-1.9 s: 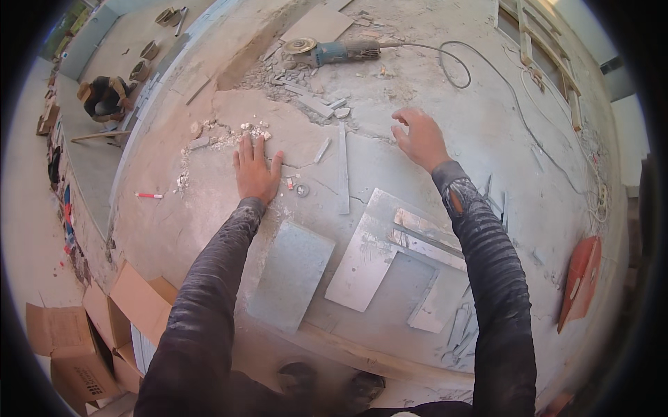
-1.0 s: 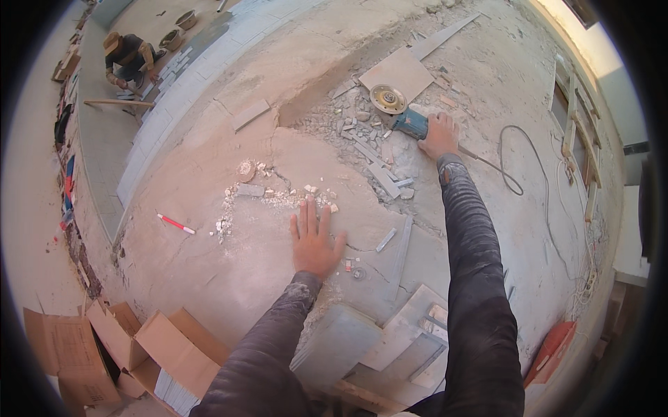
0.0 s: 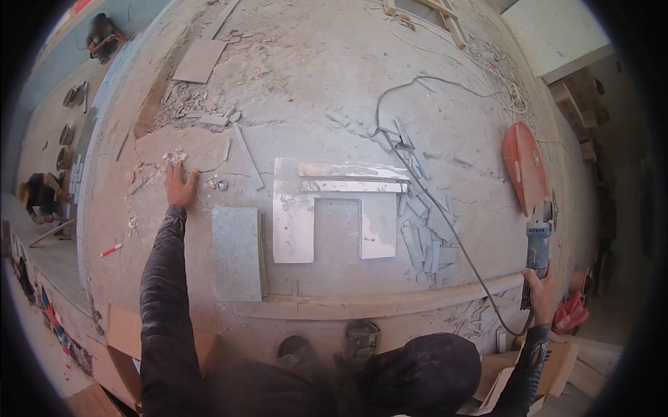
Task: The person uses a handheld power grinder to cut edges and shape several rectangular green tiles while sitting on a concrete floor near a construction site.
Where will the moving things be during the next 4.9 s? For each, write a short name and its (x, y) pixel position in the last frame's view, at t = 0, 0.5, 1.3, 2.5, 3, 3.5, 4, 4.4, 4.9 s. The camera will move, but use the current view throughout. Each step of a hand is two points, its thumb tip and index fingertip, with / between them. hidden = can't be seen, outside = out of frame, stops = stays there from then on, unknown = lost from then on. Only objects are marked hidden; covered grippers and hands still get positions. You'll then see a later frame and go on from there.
teal corded angle grinder: (539, 246) (478, 317) (458, 319) (451, 323) (444, 332) stops
rectangular green tile: (236, 253) (236, 253) (236, 253) (236, 253) (233, 241) (336, 291) (370, 298) stops
left hand: (198, 172)/(183, 162) (157, 178)/(152, 174) (421, 243)/(398, 231) (258, 256)/(218, 240) (255, 266)/(218, 244) (279, 313)/(357, 274) (353, 303)/(353, 290) (351, 297)/(347, 286) (357, 304)/(347, 286)
right hand: (527, 273)/(535, 263) (463, 321)/(465, 319) (435, 320)/(442, 317) (436, 328)/(449, 322) (431, 331)/(446, 325) (429, 337)/(445, 330) stops

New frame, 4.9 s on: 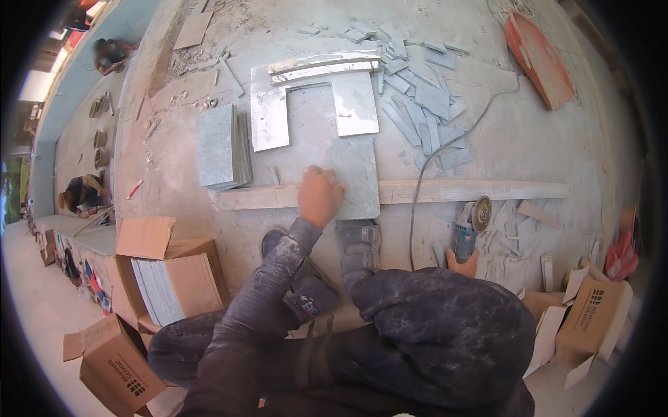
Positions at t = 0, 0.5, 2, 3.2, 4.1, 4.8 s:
teal corded angle grinder: (467, 236) hidden (440, 185) (424, 184) (332, 207) (325, 213)
left hand: (345, 192)/(332, 172) (366, 217)/(356, 187) (413, 257)/(407, 202) (403, 234)/(397, 253) (327, 217)/(334, 212) (326, 218)/(333, 214)
right hand: (451, 252)/(469, 247) (424, 201)/(440, 195) (424, 209)/(425, 198) (405, 207)/(412, 197) (321, 239)/(335, 225) (316, 242)/(324, 235)

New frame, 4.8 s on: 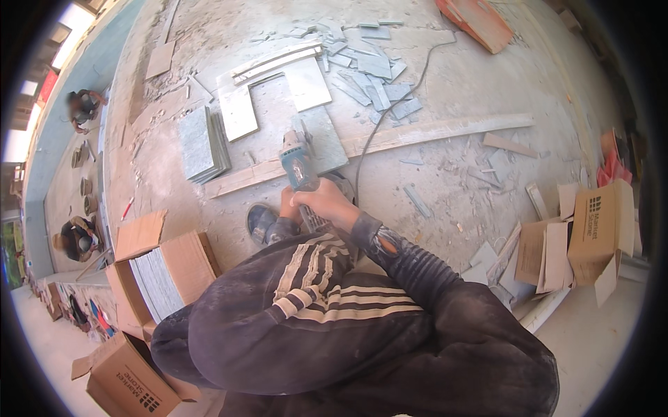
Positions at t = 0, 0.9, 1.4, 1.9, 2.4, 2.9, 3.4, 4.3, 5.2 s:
teal corded angle grinder: (300, 172) (296, 151) (305, 160) (310, 162) (307, 147) (324, 170) (311, 143) (323, 149) (293, 138)
right hand: (296, 198)/(304, 196) (292, 176)/(301, 182) (307, 187)/(311, 187) (308, 192)/(310, 190) (308, 174)/(311, 174) (324, 200)/(323, 196) (313, 170)/(316, 171) (323, 178)/(323, 178) (302, 165)/(310, 162)

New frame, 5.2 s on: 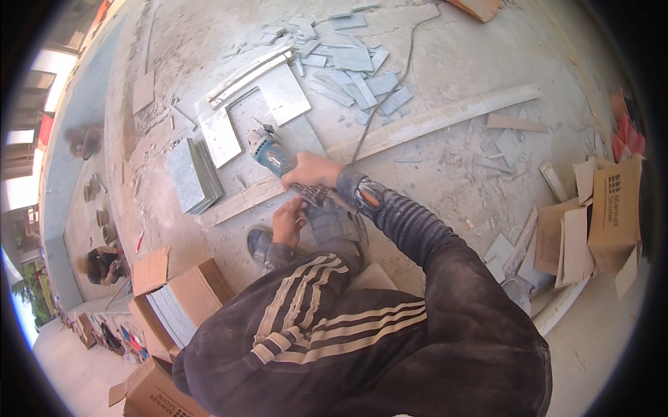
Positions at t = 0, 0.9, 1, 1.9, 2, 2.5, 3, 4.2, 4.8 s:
teal corded angle grinder: (274, 157) (315, 188) (322, 195) (397, 174) (397, 171) (366, 154) (367, 150) (422, 150) (413, 153)
rectangular green tile: (300, 143) (306, 149) (307, 150) (298, 156) (292, 158) (226, 146) (217, 143) stops
rectangular green tile: (185, 175) (185, 175) (185, 175) (185, 175) (185, 175) (185, 175) (185, 175) (229, 151) (275, 164)
left hand: (298, 199)/(301, 200) (299, 192)/(303, 195) (299, 191)/(302, 195) (300, 178)/(301, 177) (291, 180)/(293, 178) (230, 169)/(233, 169) (226, 176)/(227, 175) (197, 177)/(237, 134) (244, 179)/(283, 152)
right hand: (287, 185)/(298, 178) (329, 220)/(329, 207) (336, 226)/(337, 212) (404, 213)/(403, 198) (405, 209)/(404, 194) (379, 192)/(379, 181) (375, 185)/(377, 177) (427, 186)/(423, 179) (420, 188)/(415, 183)

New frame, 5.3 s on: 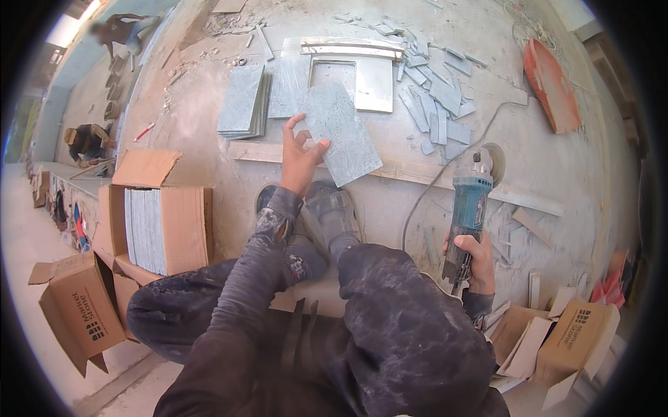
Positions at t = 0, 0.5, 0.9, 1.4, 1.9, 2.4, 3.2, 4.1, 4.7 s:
teal corded angle grinder: (470, 207) (470, 207) (472, 208) (465, 208) (461, 206) (471, 209) (463, 211) (426, 192) (346, 164)
rectangular green tile: (341, 132) (350, 133) (338, 152) (286, 124) (285, 126) (346, 138) (350, 159) (369, 147) (371, 145)
left hand: (328, 140)/(303, 115) (330, 138)/(317, 119) (333, 148)/(354, 138) (333, 154)/(333, 154) (265, 135)/(243, 125) (349, 160)/(346, 148) (332, 186)/(331, 176) (348, 176)/(352, 179) (326, 176)/(335, 181)
right hand: (459, 240)/(455, 230) (460, 239)/(456, 230) (462, 241)/(458, 231) (455, 241)/(451, 232) (455, 239)/(449, 231) (464, 242)/(457, 236) (456, 243)/(447, 236) (417, 226)/(417, 217) (330, 194)/(336, 199)

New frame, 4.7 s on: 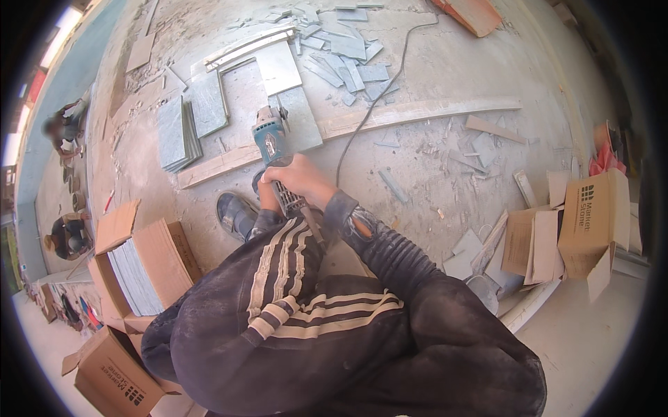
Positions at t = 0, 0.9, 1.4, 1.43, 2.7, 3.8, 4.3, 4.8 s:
teal corded angle grinder: (272, 144) (269, 151) (263, 130) (262, 128) (274, 126) (283, 122) (306, 154) (294, 120)
left hand: (270, 166)/(281, 167) (274, 169)/(282, 167) (288, 185)/(289, 172) (288, 185)/(289, 172) (285, 174)/(286, 168) (277, 162)/(285, 160) (280, 158)/(286, 158) (282, 158)/(287, 160)
right hand: (267, 175)/(279, 179) (264, 180)/(273, 187) (255, 156)/(265, 163) (255, 155)/(265, 161) (269, 153)/(277, 158) (281, 147)/(286, 155) (303, 181)/(305, 178) (291, 146)/(294, 152)

